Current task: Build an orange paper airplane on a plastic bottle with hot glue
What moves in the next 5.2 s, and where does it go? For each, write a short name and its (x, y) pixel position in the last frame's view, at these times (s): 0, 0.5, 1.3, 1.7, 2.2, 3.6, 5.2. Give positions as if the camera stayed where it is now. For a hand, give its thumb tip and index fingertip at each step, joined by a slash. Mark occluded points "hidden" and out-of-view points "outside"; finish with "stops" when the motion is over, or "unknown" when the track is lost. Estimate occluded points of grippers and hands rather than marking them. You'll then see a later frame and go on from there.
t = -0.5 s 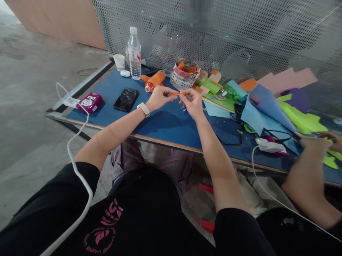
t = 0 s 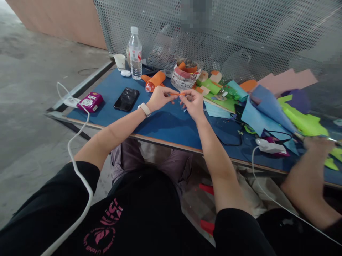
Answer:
right hand: (180, 95)/(180, 95) (180, 93)/(181, 94) (191, 88)/(190, 90) (192, 88)/(189, 88) (186, 91)/(186, 92) (221, 180)/(223, 183) (238, 112)/(230, 117)

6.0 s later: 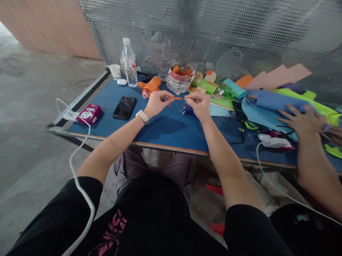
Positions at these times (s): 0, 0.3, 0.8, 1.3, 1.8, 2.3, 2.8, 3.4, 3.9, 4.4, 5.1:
small orange paper strip: (177, 99) (177, 97) (175, 99) (176, 101) (176, 101) (176, 99) (176, 99) (176, 100) (175, 95) (166, 106) hidden
left hand: (173, 100)/(174, 98) (174, 100)/(174, 98) (175, 101)/(174, 99) (177, 103)/(175, 103) (175, 103)/(176, 103) (175, 100)/(175, 99) (175, 99)/(174, 99) (177, 100)/(174, 100) (172, 97)/(169, 98) (162, 106)/(164, 105) (170, 98)/(172, 101)
right hand: (184, 97)/(185, 98) (184, 98)/(184, 102) (176, 101)/(176, 99) (176, 102)/(176, 101) (176, 101)/(176, 101) (177, 99)/(178, 99) (177, 99)/(179, 99) (178, 98)/(181, 99) (182, 97)/(186, 96) (196, 85)/(177, 97) (186, 89)/(172, 105)

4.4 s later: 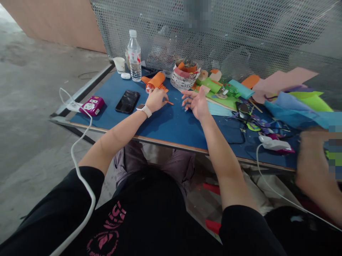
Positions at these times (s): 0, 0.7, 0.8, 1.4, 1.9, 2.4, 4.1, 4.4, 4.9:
left hand: (165, 102)/(168, 102) (174, 95)/(176, 98) (174, 95)/(175, 98) (172, 98)/(175, 97) (169, 95)/(172, 91) (173, 97)/(174, 97) unknown
right hand: (202, 82)/(181, 94) (191, 85)/(175, 101) (191, 86)/(175, 101) (186, 87)/(172, 102) (190, 86)/(175, 96) (190, 87)/(172, 99) (169, 110)/(170, 110) (169, 114)/(169, 116) (170, 126)/(166, 119)

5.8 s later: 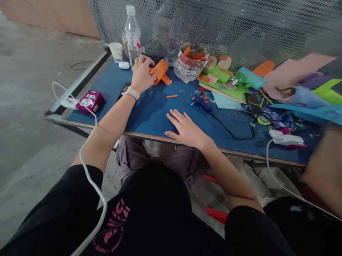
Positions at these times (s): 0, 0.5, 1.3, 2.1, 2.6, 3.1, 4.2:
left hand: (159, 71)/(154, 71) (157, 70)/(156, 68) (158, 72)/(160, 72) (165, 68)/(157, 72) (159, 71)/(158, 72) (161, 74)/(161, 75) (157, 76)/(151, 70)
right hand: (161, 135)/(163, 116) (159, 143)/(155, 126) (154, 139)/(154, 119) (159, 125)/(156, 122) (156, 128)/(156, 118) (147, 148)/(154, 126) (158, 153)/(154, 148)

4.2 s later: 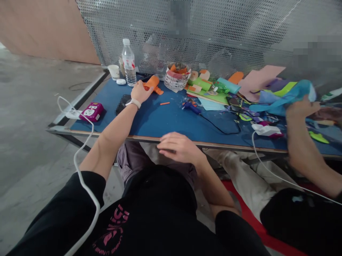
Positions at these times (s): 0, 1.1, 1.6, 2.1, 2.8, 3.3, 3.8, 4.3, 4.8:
small orange paper strip: (165, 104) (165, 104) (165, 104) (166, 106) (166, 108) (169, 104) (168, 111) (174, 116) (174, 116)
orange paper-wrapped bottle airplane: (151, 85) (167, 82) (169, 87) (168, 95) (155, 76) (156, 79) stops
left hand: (151, 90)/(146, 86) (158, 94)/(155, 83) (159, 99)/(160, 85) (162, 85)/(166, 95) (156, 78)/(154, 79) (157, 83)/(153, 81) (153, 79)/(151, 82) (152, 77)/(150, 81) (152, 81)/(150, 81)
right hand: (158, 152)/(154, 149) (188, 78)/(189, 72) (182, 82)/(180, 76) unknown

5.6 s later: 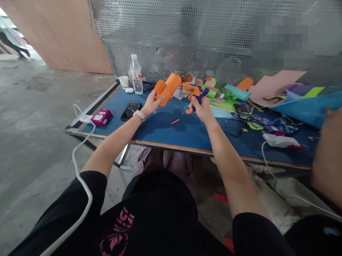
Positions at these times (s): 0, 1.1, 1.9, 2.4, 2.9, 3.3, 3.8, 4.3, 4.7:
blue and orange hot glue gun: (196, 95) (180, 101) (180, 101) (181, 102) (181, 102) (182, 101) (184, 100) (186, 100) (188, 98)
left hand: (166, 96)/(164, 88) (169, 103)/(168, 92) (171, 104)/(170, 91) (171, 105)/(170, 92) (171, 105)/(170, 93) (169, 105)/(170, 93) (168, 106)/(169, 93) stops
right hand: (191, 95)/(188, 100) (176, 103)/(180, 113) (176, 104)/(179, 112) (176, 104)/(178, 111) (177, 104)/(179, 113) (177, 104)/(183, 114) (179, 102)/(183, 112) (181, 102)/(185, 112) (182, 101)/(183, 110)

